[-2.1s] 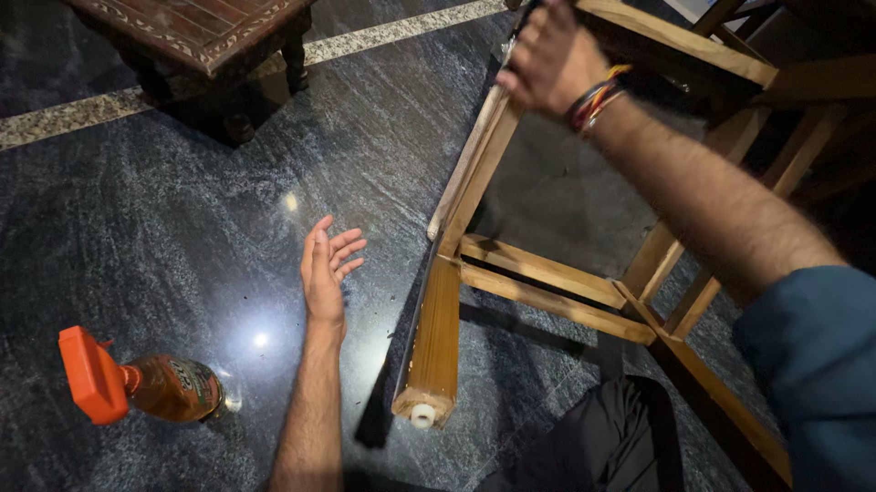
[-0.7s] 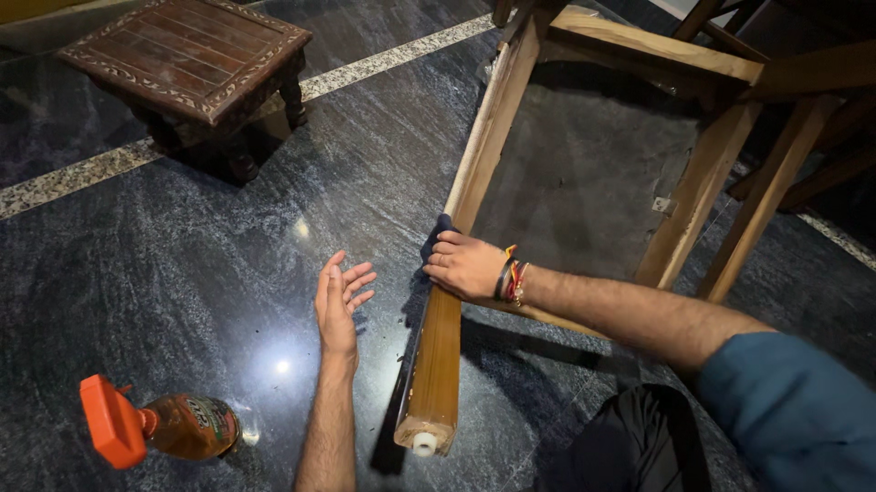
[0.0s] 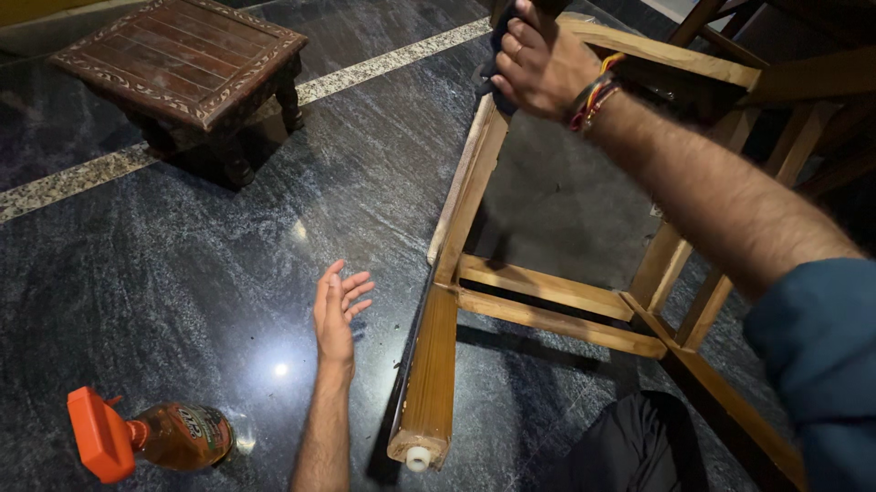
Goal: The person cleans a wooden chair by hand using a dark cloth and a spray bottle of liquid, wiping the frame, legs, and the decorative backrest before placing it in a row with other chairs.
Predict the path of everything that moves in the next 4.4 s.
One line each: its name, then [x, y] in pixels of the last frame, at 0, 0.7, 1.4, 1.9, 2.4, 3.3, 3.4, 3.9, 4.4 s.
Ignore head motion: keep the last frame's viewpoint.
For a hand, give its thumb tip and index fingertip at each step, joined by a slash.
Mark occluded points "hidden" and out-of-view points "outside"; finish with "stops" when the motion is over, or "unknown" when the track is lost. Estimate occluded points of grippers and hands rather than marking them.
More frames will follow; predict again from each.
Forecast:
wooden chair: [582, 191] [582, 191] [582, 191] [621, 180] [608, 173] [571, 177] [558, 177] [575, 167] [602, 157]
dark navy cloth: [501, 61] [444, 225] [439, 208] [522, 305] [636, 416] [645, 432] [655, 420] [750, 327] [766, 290]
left hand: [334, 278]/[343, 261] [339, 278]/[349, 262] [357, 288]/[356, 270] [406, 262]/[433, 247] [419, 259]/[399, 241] [419, 329]/[410, 300] [424, 340]/[406, 315] [565, 371]/[518, 352] [568, 303]/[521, 274]
right hand: [495, 82]/[510, 60] [439, 272]/[437, 258] [434, 256]/[435, 240] [552, 287]/[535, 275] [672, 392]/[692, 378] [679, 402]/[674, 391] [687, 385]/[666, 383] [764, 300]/[767, 329] [767, 244]/[754, 222]

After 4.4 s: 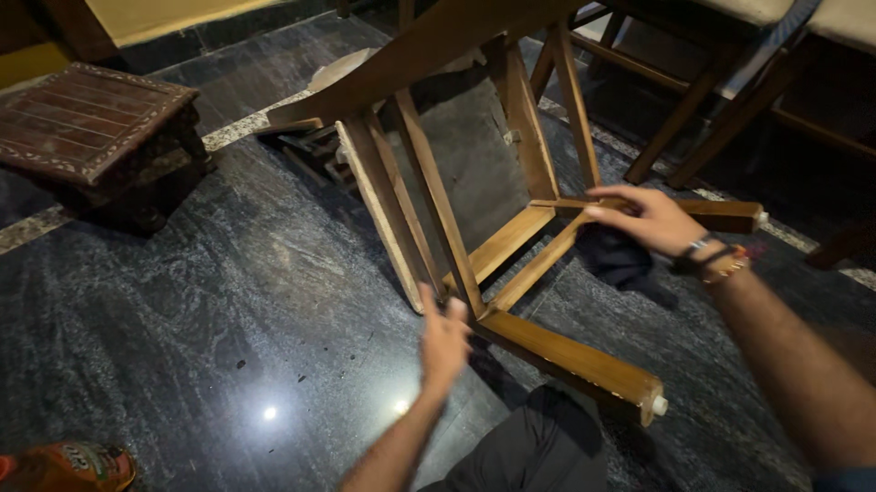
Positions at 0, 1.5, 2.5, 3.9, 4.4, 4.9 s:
wooden chair: [458, 171] [416, 127] [390, 142] [290, 99] stops
dark navy cloth: [612, 253] [405, 225] [431, 255] [350, 326] [382, 208] [376, 209]
left hand: [459, 303]/[421, 288] [310, 136]/[321, 146] [292, 175]/[294, 182] [332, 328]/[316, 269] [306, 291]/[287, 256] [289, 316]/[272, 291]
right hand: [596, 215]/[592, 198] [377, 190]/[395, 167] [393, 228]/[416, 199] [369, 304]/[359, 299] [385, 245]/[387, 213] [375, 278]/[367, 216]

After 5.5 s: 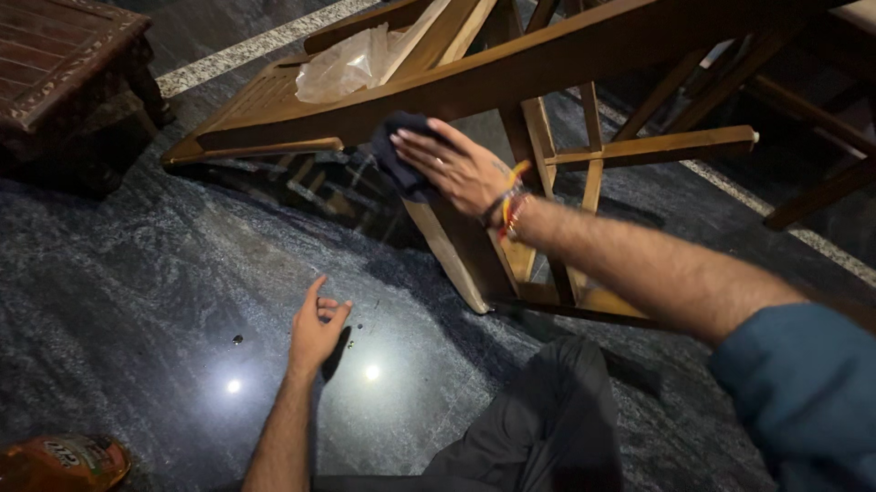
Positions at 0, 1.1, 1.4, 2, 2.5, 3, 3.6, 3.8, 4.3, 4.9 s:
dark navy cloth: [402, 150] [423, 161] [454, 225] [445, 185] [445, 206] [512, 296] [564, 308] [619, 315] [533, 297] [468, 264]
right hand: [449, 186]/[403, 156] [452, 189]/[416, 157] [498, 246]/[449, 231] [484, 217]/[438, 190] [478, 231]/[437, 206] [534, 320]/[503, 300] [599, 328]/[562, 314] [643, 354]/[602, 331] [558, 323]/[527, 306] [489, 281]/[458, 263]

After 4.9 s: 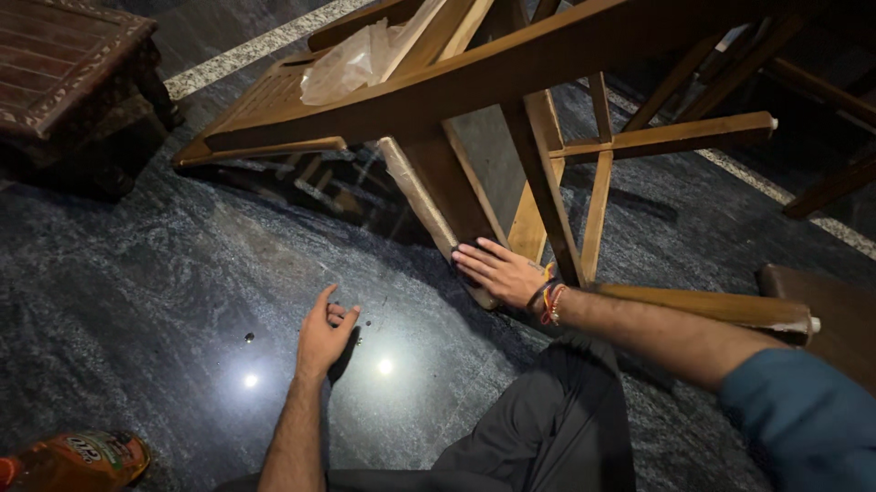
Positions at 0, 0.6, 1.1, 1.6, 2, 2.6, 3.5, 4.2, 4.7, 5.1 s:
dark navy cloth: [467, 265] [418, 170] [419, 163] [423, 157] [413, 112] [610, 21] outside [449, 92] [425, 110] [510, 203]
left hand: [359, 311]/[336, 287] [361, 313]/[337, 288] [357, 313]/[334, 290] [358, 314]/[334, 290] [359, 319]/[334, 292] [347, 314]/[322, 289] [337, 190]/[305, 148] [347, 210]/[314, 168] [367, 309]/[339, 278] [353, 320]/[327, 294]
right hand: [488, 282]/[457, 265] [456, 172]/[415, 132] [446, 200]/[415, 173] [441, 193]/[427, 172] [420, 168]/[389, 139] [582, 79]/outside [642, 9]/outside [428, 124]/[434, 66] [443, 150]/[413, 116] [542, 224]/[514, 207]

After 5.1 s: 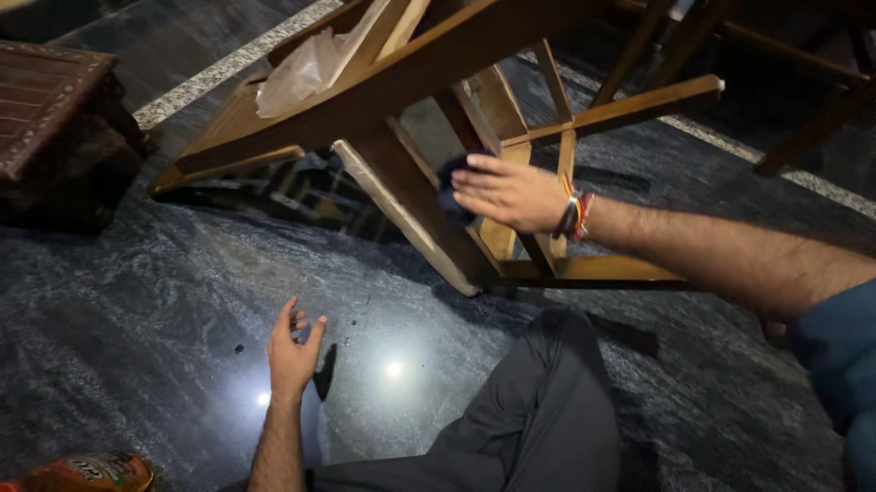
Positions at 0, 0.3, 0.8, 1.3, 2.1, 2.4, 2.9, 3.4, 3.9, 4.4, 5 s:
dark navy cloth: [456, 187] [507, 269] [485, 287] [508, 291] [437, 264] [391, 189] [267, 139] [219, 172] [203, 173] [218, 148] [206, 169]
right hand: [489, 204]/[459, 191] [529, 291]/[509, 274] [483, 329]/[461, 319] [516, 322]/[503, 308] [445, 267]/[444, 240] [417, 216]/[404, 180] [296, 201]/[258, 160] [246, 209]/[219, 198] [233, 213]/[208, 190] [255, 184]/[221, 152] [212, 205]/[194, 177]

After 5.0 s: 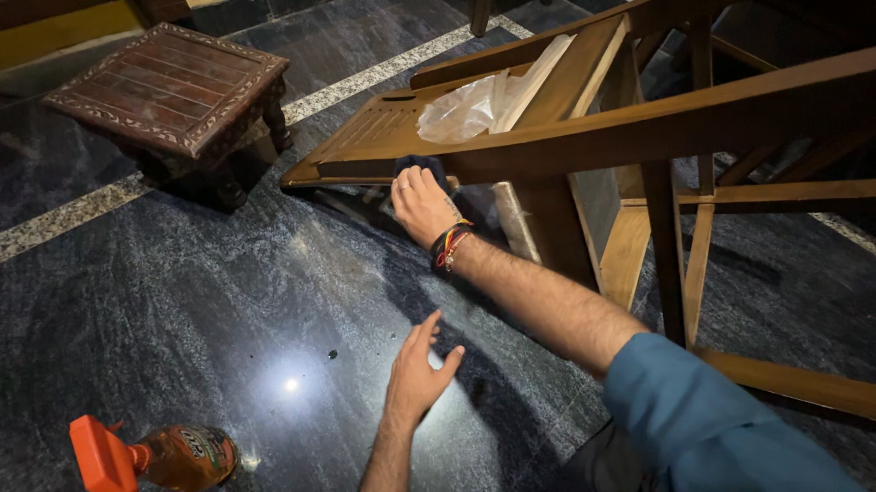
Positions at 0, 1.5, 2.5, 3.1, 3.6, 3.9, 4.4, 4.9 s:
dark navy cloth: [418, 171] [542, 163] [588, 309] [558, 198] [547, 292] [488, 329] [469, 328] [480, 340]
left hand: [461, 351]/[437, 311] [428, 311]/[401, 285] [425, 316]/[400, 288] [431, 320]/[407, 291] [435, 320]/[413, 291] [437, 320]/[419, 301] [455, 329]/[455, 325] [463, 349]/[445, 297]
right hand: [407, 204]/[404, 174] [565, 203]/[537, 168] [618, 350]/[590, 322] [594, 234]/[561, 200] [554, 334]/[545, 295] [502, 322]/[493, 312] [469, 359]/[477, 319] [492, 338]/[487, 328]

